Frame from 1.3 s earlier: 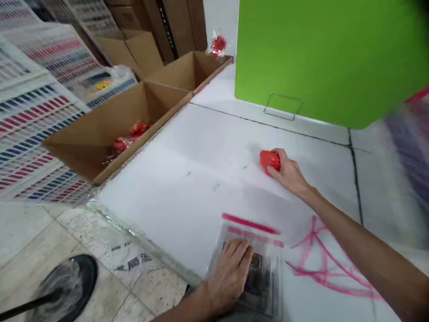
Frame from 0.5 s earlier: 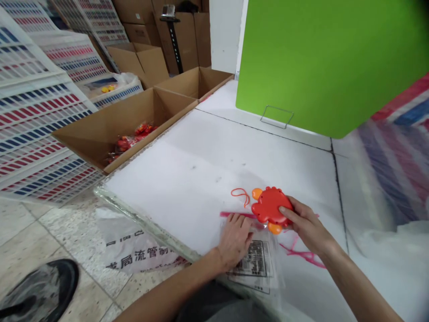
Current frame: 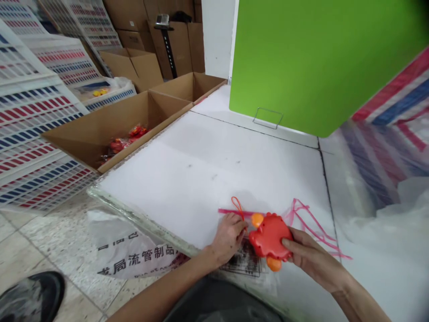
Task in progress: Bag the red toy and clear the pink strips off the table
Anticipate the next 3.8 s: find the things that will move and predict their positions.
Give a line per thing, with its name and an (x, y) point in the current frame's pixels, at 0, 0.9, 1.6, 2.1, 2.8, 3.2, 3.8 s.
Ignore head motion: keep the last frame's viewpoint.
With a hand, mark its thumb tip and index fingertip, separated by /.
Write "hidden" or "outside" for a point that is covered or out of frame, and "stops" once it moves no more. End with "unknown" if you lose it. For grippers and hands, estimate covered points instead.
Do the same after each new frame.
red crab toy with orange claws: (271, 238) (266, 233) (250, 272) (256, 271) (263, 268) (256, 266) (255, 265)
clear printed plastic bag: (247, 250) (246, 253) (241, 269) (246, 269) (252, 263) (248, 261) (245, 261)
single pink seal strip: (243, 214) (238, 222) (250, 232) (263, 233) (335, 273) (358, 285) (358, 285)
left hand: (245, 228)/(249, 232) (230, 225)/(231, 224) (242, 234)/(248, 237) (246, 235)/(252, 237) (247, 235)/(250, 240) (243, 235)/(244, 240) (235, 237)/(233, 237)
right hand: (282, 236)/(270, 226) (278, 244)/(277, 223) (255, 240)/(246, 233) (267, 228)/(263, 229) (329, 272)/(324, 260) (285, 263)/(283, 264) (284, 253)/(286, 261)

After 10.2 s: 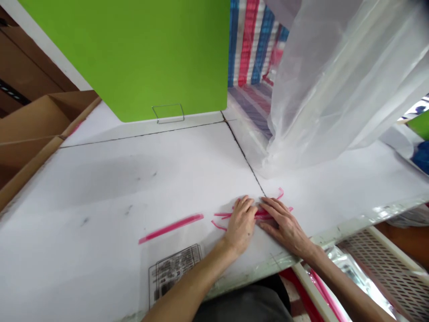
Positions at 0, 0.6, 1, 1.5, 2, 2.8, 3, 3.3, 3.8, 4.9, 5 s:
bunch of thin pink strips: (258, 214) (247, 210) (247, 209) (253, 221) (230, 231) (230, 230) (228, 230) (239, 231) (241, 235) (237, 236) (236, 236)
left hand: (254, 215)/(261, 212) (245, 212)/(250, 215) (247, 210)/(250, 220) (252, 219)/(250, 228) (226, 194)/(226, 198) (221, 204)/(222, 205) (216, 204)/(216, 205) (198, 210)/(200, 206) (232, 223)/(238, 232) (245, 254)/(246, 243) (244, 257)/(247, 246)
right hand: (262, 223)/(259, 205) (249, 212)/(250, 220) (248, 207)/(251, 216) (259, 195)/(268, 211) (227, 222)/(225, 224) (224, 221)/(223, 227) (225, 223)/(228, 232) (236, 221)/(241, 230) (235, 223)/(239, 233) (234, 212)/(231, 211) (233, 213)/(231, 216)

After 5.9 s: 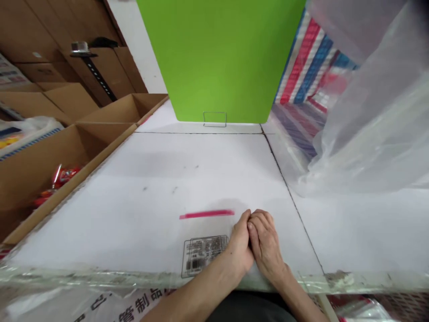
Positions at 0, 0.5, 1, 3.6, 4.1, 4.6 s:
bunch of thin pink strips: (248, 239) (225, 246) outside hidden hidden hidden
white sack with black lettering: (101, 306) (101, 306) (101, 306) hidden outside outside
left hand: (251, 213)/(257, 217) (225, 215)/(226, 233) (52, 303)/(58, 314) unknown
right hand: (251, 226)/(245, 231) (243, 233)/(233, 220) (214, 283)/(214, 275) outside outside/(157, 305) outside/(147, 299)

